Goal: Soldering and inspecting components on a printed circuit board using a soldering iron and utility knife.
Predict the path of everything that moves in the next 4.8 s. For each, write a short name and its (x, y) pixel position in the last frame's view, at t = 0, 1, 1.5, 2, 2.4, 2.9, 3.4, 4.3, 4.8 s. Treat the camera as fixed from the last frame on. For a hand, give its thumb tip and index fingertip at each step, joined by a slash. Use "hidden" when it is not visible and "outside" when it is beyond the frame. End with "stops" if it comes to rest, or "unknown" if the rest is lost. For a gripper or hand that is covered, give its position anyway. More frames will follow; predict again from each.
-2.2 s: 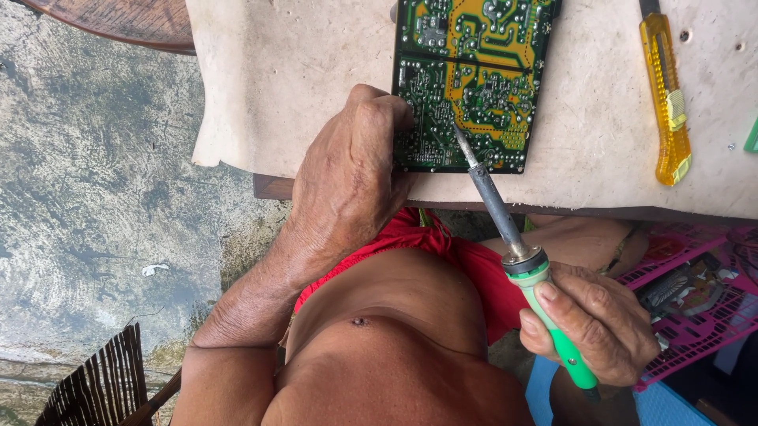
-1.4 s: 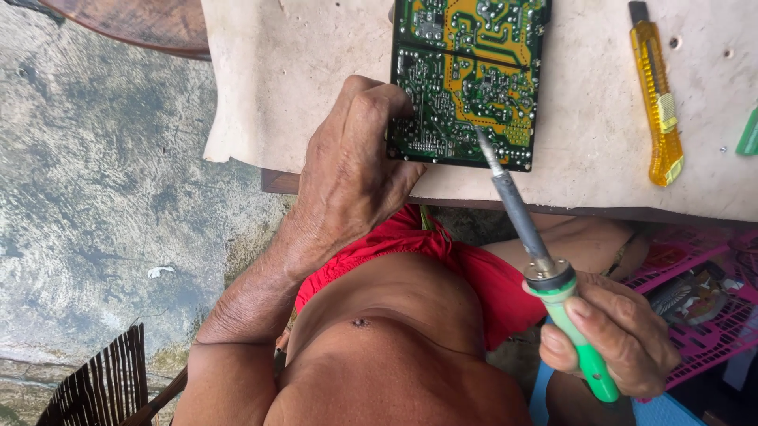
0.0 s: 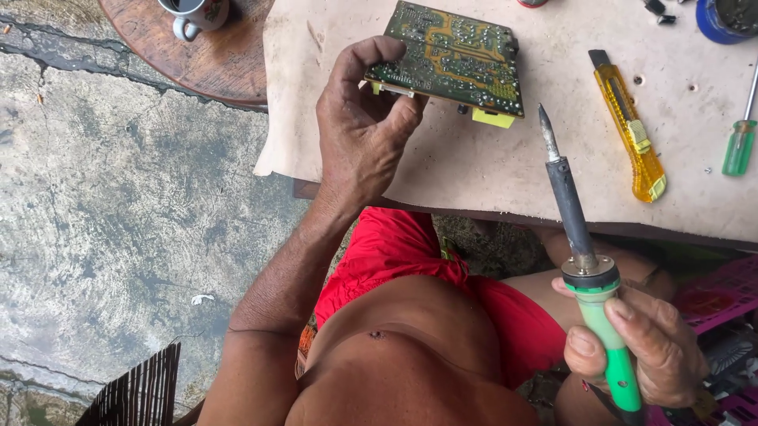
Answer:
green and yellow circuit board: (452, 59) (443, 79) (443, 82) (446, 84) (445, 85) (442, 84) stops
green-handled soldering iron: (590, 275) (507, 242) (493, 236) (486, 238) (489, 242) (485, 237) (489, 242) (503, 243) (503, 243)
left hand: (421, 86)/(398, 53) (396, 146)/(376, 95) (392, 144)/(383, 113) (398, 153)/(387, 117) (398, 157)/(388, 122) (399, 155)/(387, 118) (397, 158)/(386, 119) (399, 161)/(388, 126) (397, 164)/(388, 129)
right hand: (578, 328)/(617, 305) (509, 282)/(537, 262) (495, 279)/(518, 254) (483, 276)/(501, 256) (488, 279)/(505, 262) (484, 277)/(501, 257) (489, 282)/(506, 260) (510, 283)/(531, 260) (510, 281)/(533, 261)

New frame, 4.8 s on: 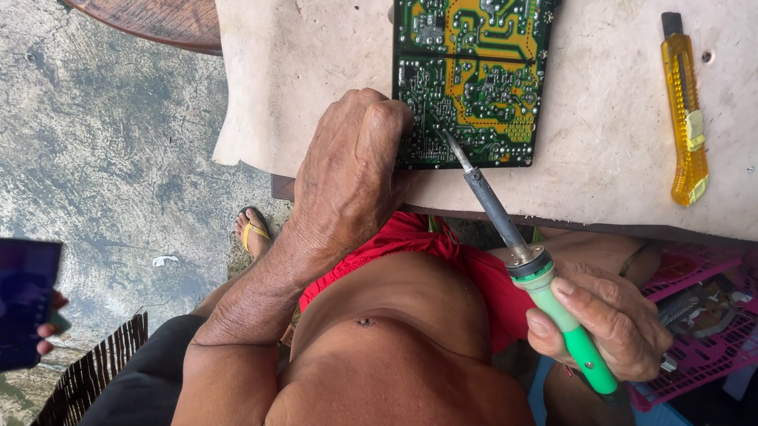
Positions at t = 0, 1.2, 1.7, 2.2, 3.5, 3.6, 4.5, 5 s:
right hand: (535, 308)/(564, 289) (516, 314)/(540, 297) (516, 310)/(546, 292) (522, 308)/(549, 294) (557, 283)/(530, 277) (537, 297)/(565, 281) (521, 312)/(544, 297) (526, 322)/(529, 301)

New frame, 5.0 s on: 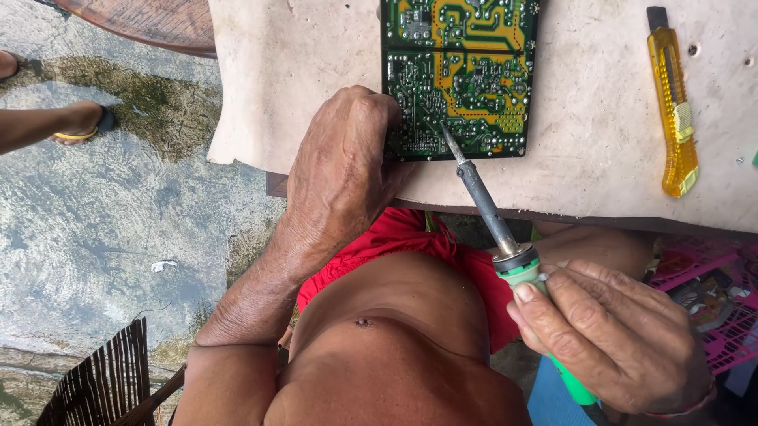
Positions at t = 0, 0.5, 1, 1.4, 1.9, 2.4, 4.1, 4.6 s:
green and yellow circuit board: (457, 62) (459, 61) (457, 62) (458, 53) (461, 45) (459, 42) (474, 27) (470, 24)
green-handled soldering iron: (516, 260) (524, 259) (528, 258) (520, 258) (625, 113) outside outside outside
long green-handled screwdriver: hidden hidden hidden hidden outside hidden outside (755, 127)
left hand: (403, 155)/(389, 118) (403, 154)/(390, 119) (403, 152)/(388, 123) (402, 153)/(387, 126) (408, 156)/(389, 110) (410, 154)/(384, 110) (432, 154)/(375, 88) (415, 125)/(379, 71)
right hand: (521, 314)/(522, 293) (527, 303)/(549, 283) (527, 301)/(550, 285) (522, 304)/(546, 283) (574, 159)/(591, 139) (720, 44)/outside outside unknown

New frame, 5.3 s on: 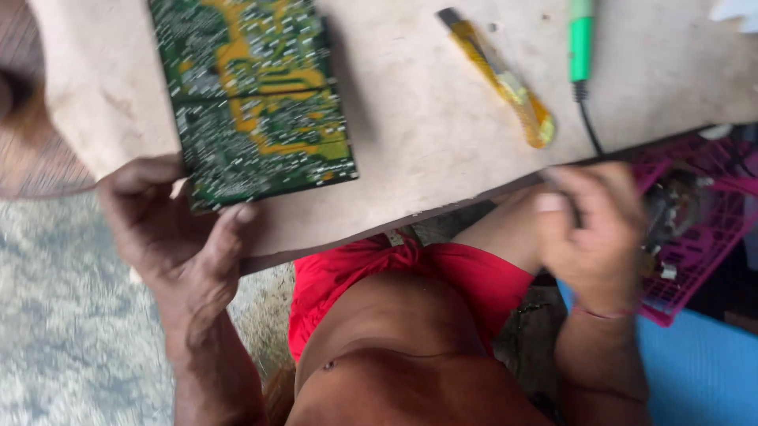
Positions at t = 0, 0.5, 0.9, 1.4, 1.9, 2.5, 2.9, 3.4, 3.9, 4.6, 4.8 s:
green and yellow circuit board: (252, 95) (230, 67) (230, 92) (230, 145) (228, 142) (264, 157) (279, 160) (253, 212) (237, 266) (254, 262) (251, 250)
long green-handled screwdriver: (531, 128) (396, 102) stops
left hand: (245, 210)/(170, 180) (173, 85)/(131, 68) unknown
right hand: (550, 191)/(548, 168) (564, 79)/(569, 70) (649, 34)/(653, 7) (406, 183)/(431, 41) (313, 133)/outside (301, 179)/(341, 89) (320, 181)/(357, 93) (285, 238)/(323, 160) (269, 309)/(301, 248) (290, 304)/(327, 249) (307, 286)/(336, 240)

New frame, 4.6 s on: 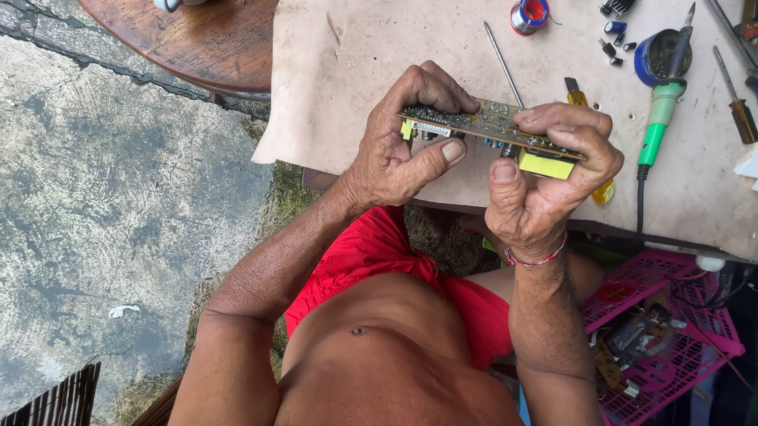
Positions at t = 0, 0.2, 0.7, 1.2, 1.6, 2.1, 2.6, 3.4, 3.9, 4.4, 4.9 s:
green and yellow circuit board: (493, 128) (498, 118) (457, 103) (450, 103) (446, 103) (458, 104) (455, 89) (455, 88) (457, 88) (451, 96) (450, 94)
green-handled soldering iron: (669, 88) (669, 88) (669, 88) (669, 88) (669, 88) (669, 88) (656, 127) (721, 121) (712, 117) (561, 250) (530, 244)
left hand: (456, 145)/(451, 116) (467, 148)/(451, 121) (440, 173)/(446, 137) (432, 167)/(427, 139) (448, 151)/(431, 104) (426, 147)/(440, 87) (457, 138)/(441, 77) (424, 133)/(445, 78) (431, 143)/(445, 77) (410, 166)/(431, 76) (418, 143)/(434, 75)
right hand: (508, 162)/(557, 133) (516, 160)/(561, 132) (489, 164)/(508, 144) (484, 158)/(500, 149) (482, 140)/(494, 144) (598, 188)/(603, 177) (693, 129)/(665, 111) (716, 132)/(725, 115) (719, 128)/(723, 113) (575, 291)/(574, 275) (545, 287)/(552, 266)

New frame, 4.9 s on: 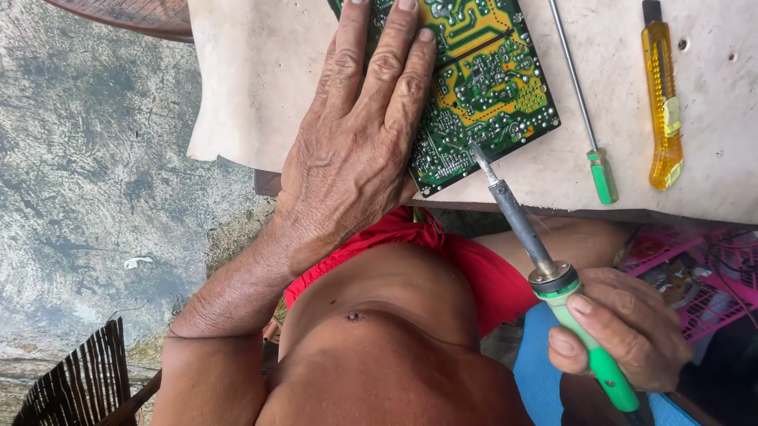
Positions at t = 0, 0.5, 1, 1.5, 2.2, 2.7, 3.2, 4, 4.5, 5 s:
green-handled soldering iron: (553, 280) (538, 270) (538, 272) (537, 272) (557, 263) (572, 242) (567, 267) (540, 265) stops
left hand: (406, 138)/(427, 36) (400, 135)/(426, 38) (405, 117)/(437, 39) (406, 119)/(436, 40) (400, 128)/(431, 37) (399, 137)/(426, 36) (405, 114)/(427, 36) stops
right hand: (566, 331)/(578, 306) (553, 324)/(564, 296) (541, 318)/(540, 301) (549, 305)/(535, 303) (564, 306)/(581, 286) (603, 290)/(608, 252) (583, 310)/(592, 286) (551, 319)/(557, 293) stops

